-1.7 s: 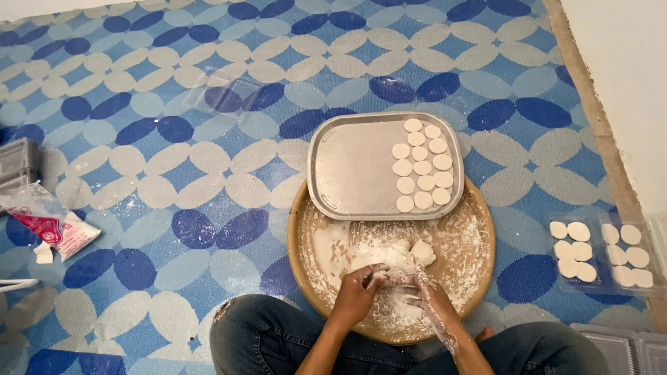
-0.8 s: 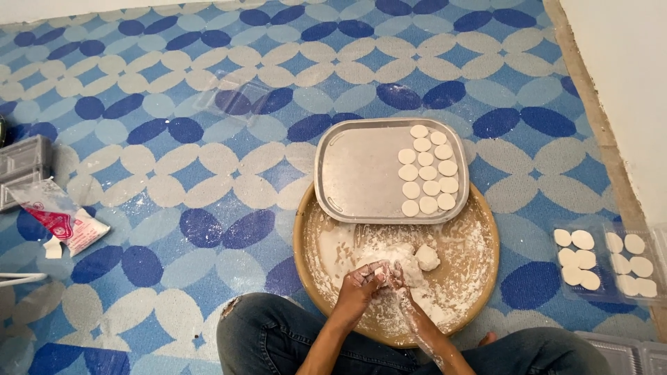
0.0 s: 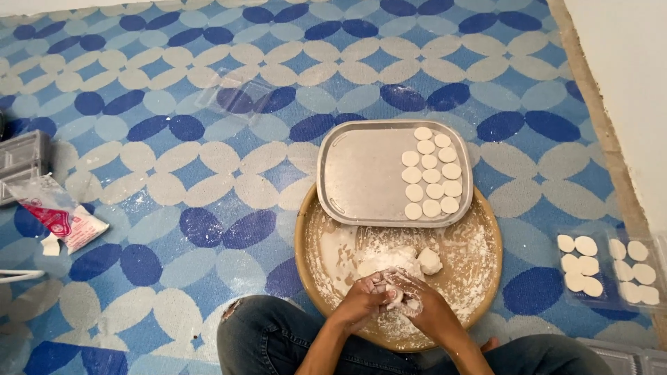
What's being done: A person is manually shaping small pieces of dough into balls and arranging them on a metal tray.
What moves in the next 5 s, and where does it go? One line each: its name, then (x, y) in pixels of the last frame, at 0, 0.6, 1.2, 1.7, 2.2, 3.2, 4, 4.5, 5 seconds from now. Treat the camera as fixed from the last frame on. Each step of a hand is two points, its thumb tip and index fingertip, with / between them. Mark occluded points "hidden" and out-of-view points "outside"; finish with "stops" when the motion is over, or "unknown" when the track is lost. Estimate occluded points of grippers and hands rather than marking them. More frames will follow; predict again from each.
small white dough piece: (394, 297) (386, 283) (387, 293) (384, 290) (390, 284) (387, 299) (392, 285) stops
left hand: (391, 296)/(392, 283) (379, 286)/(381, 276) (386, 293)/(390, 266) (374, 286)/(385, 264) (382, 284)/(391, 276) (387, 293)/(387, 292) (388, 289)/(395, 279) (384, 290)/(392, 291) (385, 285)/(395, 286)
right hand: (399, 306)/(392, 279) (400, 315)/(404, 298) (397, 309)/(390, 285) (401, 310)/(388, 281) (397, 310)/(396, 274) (396, 314)/(387, 280) (409, 297)/(403, 279) (392, 298)/(387, 284) (403, 287)/(394, 268)

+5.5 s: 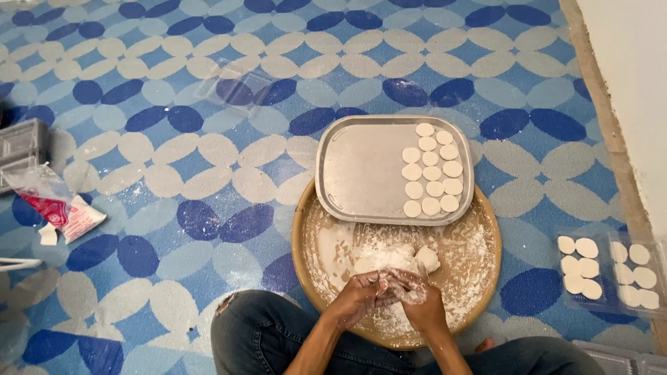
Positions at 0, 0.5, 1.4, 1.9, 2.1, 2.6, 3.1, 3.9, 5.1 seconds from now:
small white dough piece: (386, 284) (380, 275) (391, 291) (393, 292) (394, 296) (389, 289) (386, 298) (382, 296) (386, 293)
left hand: (385, 288)/(394, 279) (384, 282)/(384, 271) (390, 291)/(389, 263) (392, 296)/(396, 268) (388, 289)/(396, 272) (357, 259)/(395, 273) (360, 264)/(398, 274) (357, 264)/(391, 264) (379, 287)/(389, 288)
right hand: (396, 291)/(393, 280) (401, 311)/(402, 284) (393, 304)/(398, 278) (403, 310)/(399, 288) (398, 312)/(396, 285) (398, 308)/(398, 284) (384, 314)/(385, 298) (385, 314)/(382, 289) (395, 304)/(393, 283)

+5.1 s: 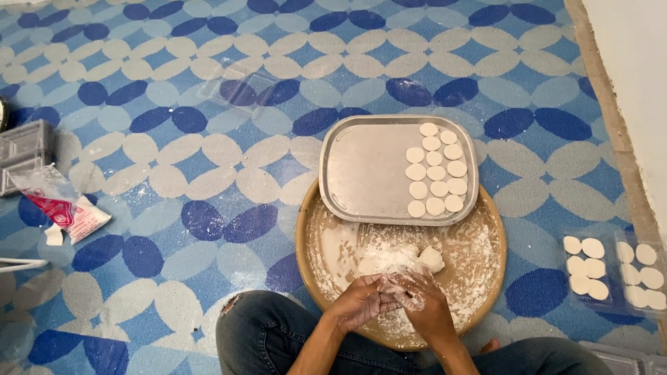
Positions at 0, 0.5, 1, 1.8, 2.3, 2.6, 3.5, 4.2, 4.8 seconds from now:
small white dough piece: (390, 289) (392, 287) (390, 287) (396, 283) (389, 279) (393, 284) (371, 298) (384, 277) (380, 276)
left hand: (383, 283)/(392, 284) (396, 294)/(391, 259) (387, 294)/(391, 256) (393, 292)/(399, 278) (388, 282)/(392, 280) (398, 287)/(401, 287) (356, 253)/(382, 264) (384, 273)/(388, 258) (377, 263)/(379, 257)
right hand: (399, 300)/(397, 279) (398, 307)/(396, 272) (405, 294)/(405, 275) (412, 303)/(408, 276) (406, 302)/(401, 273) (398, 304)/(403, 273) (406, 303)/(414, 269) (403, 303)/(401, 276) (406, 299)/(411, 264)

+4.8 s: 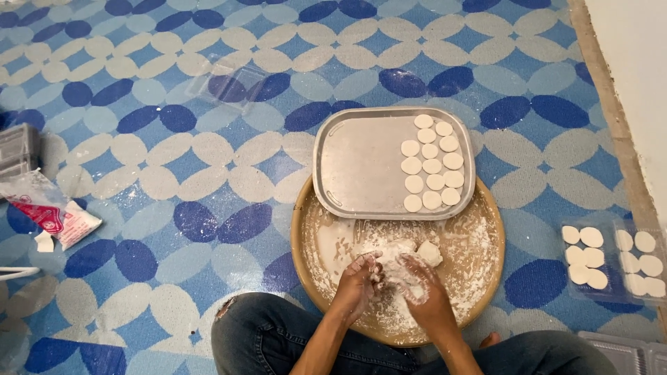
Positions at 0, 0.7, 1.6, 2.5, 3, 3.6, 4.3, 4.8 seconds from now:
small white dough piece: (375, 273) (375, 273) (392, 264) (395, 284) (386, 283) (388, 283) (394, 289) (395, 279)
left hand: (371, 261)/(374, 253) (387, 284)/(380, 256) (379, 267)/(389, 270) (400, 289)/(399, 284) (383, 278)/(391, 281) (385, 282)/(384, 266) (387, 285)/(395, 258) (386, 277)/(389, 270)
right hand: (402, 295)/(406, 260) (456, 253)/(437, 232) (406, 278)/(404, 255) (401, 297)/(392, 271) (413, 301)/(423, 273) (407, 305)/(398, 280) (406, 304)/(399, 281) (403, 306)/(404, 274)

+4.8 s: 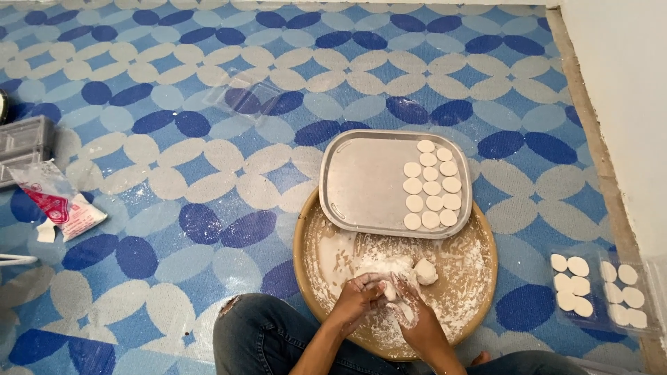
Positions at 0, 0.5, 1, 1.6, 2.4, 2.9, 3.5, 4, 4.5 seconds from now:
left hand: (382, 288)/(385, 282) (387, 295)/(385, 286) (376, 298)/(384, 286) (383, 296)/(386, 293) (387, 299)/(390, 295) (378, 305)/(380, 298) (383, 292)/(383, 284) (380, 292)/(371, 284) (392, 310)/(395, 298)
right hand: (396, 319)/(398, 288) (391, 319)/(393, 282) (404, 311)/(397, 287) (394, 320)/(395, 283) (402, 325)/(397, 290) (405, 316)/(395, 291) (398, 319)/(399, 280) (413, 312)/(411, 291) (398, 308)/(398, 293)

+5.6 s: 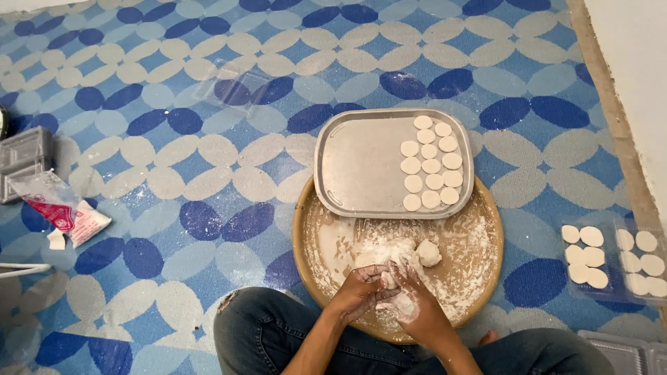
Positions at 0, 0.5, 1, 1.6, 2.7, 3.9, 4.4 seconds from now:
small white dough piece: (389, 279) (388, 281) (392, 281) (377, 271) (367, 268) (386, 270) (387, 272)
left hand: (385, 284)/(389, 266) (387, 293)/(392, 269) (392, 281)/(391, 286) (376, 265)/(384, 261) (364, 253)/(375, 252) (379, 265)/(393, 266) (381, 272)/(388, 263)
right hand: (398, 318)/(394, 272) (407, 309)/(392, 277) (394, 305)/(396, 268) (419, 288)/(423, 255) (394, 330)/(404, 301) (401, 299)/(405, 274) (430, 282)/(434, 268)

